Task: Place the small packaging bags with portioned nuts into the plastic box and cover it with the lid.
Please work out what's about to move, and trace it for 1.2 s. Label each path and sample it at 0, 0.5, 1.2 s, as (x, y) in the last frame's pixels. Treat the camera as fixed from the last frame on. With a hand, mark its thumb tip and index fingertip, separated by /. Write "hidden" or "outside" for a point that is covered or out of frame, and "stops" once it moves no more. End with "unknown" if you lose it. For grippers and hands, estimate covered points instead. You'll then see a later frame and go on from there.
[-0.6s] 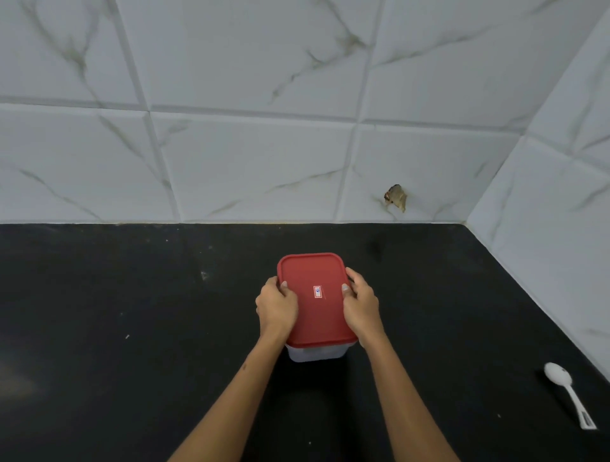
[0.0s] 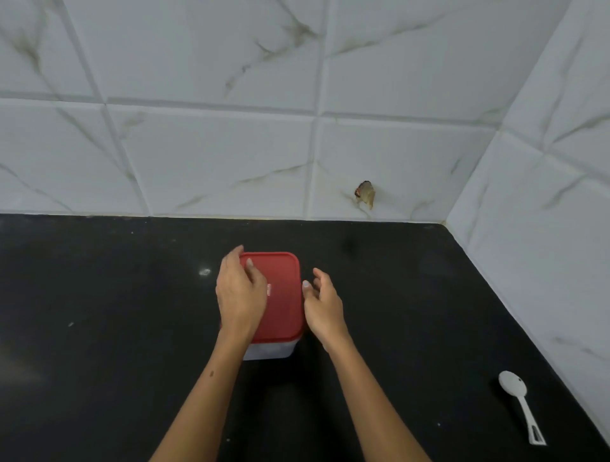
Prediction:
white plastic spoon: (522, 404) (522, 404) (419, 340)
left hand: (247, 261)/(237, 247) (488, 360)/(492, 375) (416, 317)/(430, 334)
right hand: (307, 280)/(314, 264) (542, 374)/(537, 362) (423, 343)/(421, 331)

